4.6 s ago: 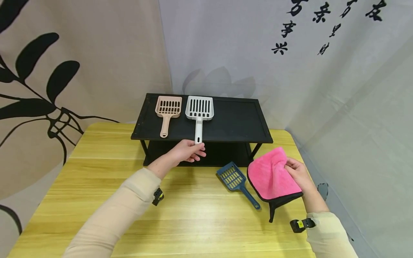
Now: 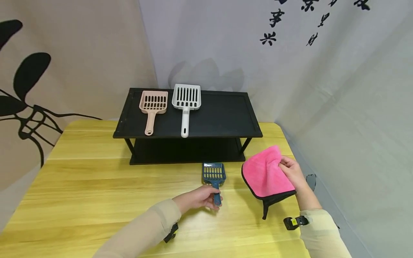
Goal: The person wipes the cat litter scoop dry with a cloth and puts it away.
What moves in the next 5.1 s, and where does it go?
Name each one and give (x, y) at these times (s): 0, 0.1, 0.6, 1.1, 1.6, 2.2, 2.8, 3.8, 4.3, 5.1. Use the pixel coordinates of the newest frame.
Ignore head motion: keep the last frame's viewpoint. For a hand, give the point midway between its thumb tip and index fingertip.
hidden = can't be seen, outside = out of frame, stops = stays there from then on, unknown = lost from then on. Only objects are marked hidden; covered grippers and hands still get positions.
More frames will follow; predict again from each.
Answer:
blue litter scoop: (214, 178) (213, 178) (206, 181) (200, 180) (197, 184) (202, 175) (197, 173) (202, 182) stops
pink cloth with black trim: (266, 176) (265, 176) (264, 175) (262, 174) (257, 176) (240, 176) (219, 187) (240, 184) (217, 185) (234, 185)
left hand: (217, 192) (214, 192) (199, 195) (184, 190) (176, 187) (176, 178) (183, 175) (176, 182) (183, 184) (178, 183)
right hand: (271, 160) (270, 160) (268, 159) (266, 158) (260, 160) (236, 161) (206, 175) (233, 170) (205, 172) (224, 172)

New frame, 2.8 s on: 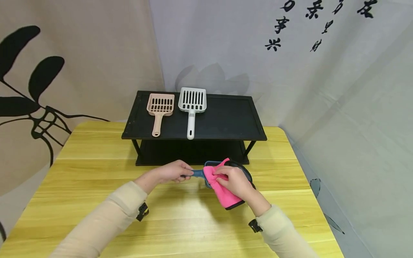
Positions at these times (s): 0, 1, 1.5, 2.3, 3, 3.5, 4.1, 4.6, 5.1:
blue litter scoop: (203, 174) (208, 182) (206, 185) (207, 184) (203, 173) (205, 170) (205, 176) (209, 191) (207, 191)
pink cloth with black trim: (223, 188) (244, 186) (221, 186) (238, 187) (222, 184) (229, 181) (238, 173) (231, 183) (238, 190)
left hand: (189, 176) (181, 183) (188, 184) (183, 184) (187, 176) (186, 176) (180, 180) (183, 186) (181, 185)
right hand: (211, 177) (237, 172) (210, 173) (228, 173) (212, 170) (223, 167) (235, 158) (216, 169) (223, 173)

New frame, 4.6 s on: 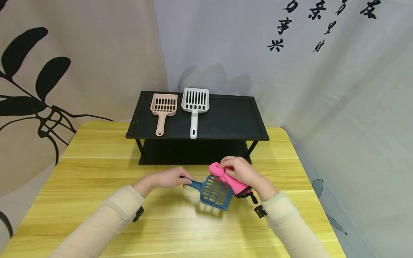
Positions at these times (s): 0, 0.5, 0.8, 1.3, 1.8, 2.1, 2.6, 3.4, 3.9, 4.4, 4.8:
blue litter scoop: (212, 191) (210, 191) (213, 194) (218, 192) (212, 183) (209, 178) (207, 174) (231, 140) (227, 128) stops
pink cloth with black trim: (234, 183) (241, 189) (234, 177) (223, 177) (237, 184) (240, 184) (256, 183) (269, 182) stops
left hand: (186, 185) (184, 184) (187, 185) (192, 182) (186, 177) (183, 175) (182, 174) (206, 151) (214, 143) (215, 144) (212, 150)
right hand: (219, 168) (225, 172) (227, 165) (218, 168) (227, 166) (234, 165) (257, 164) (272, 164) stops

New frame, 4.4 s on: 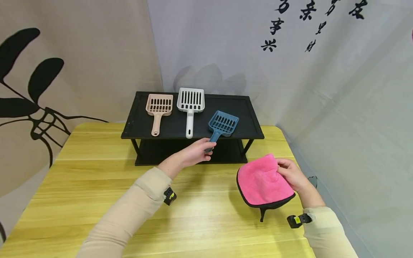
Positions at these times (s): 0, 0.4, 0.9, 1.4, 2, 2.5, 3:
blue litter scoop: (222, 127) (222, 127) (224, 125) (225, 121) (225, 116) (226, 113) (225, 111)
left hand: (211, 143) (208, 149) (217, 151) (222, 149) (229, 145) (231, 140) unknown

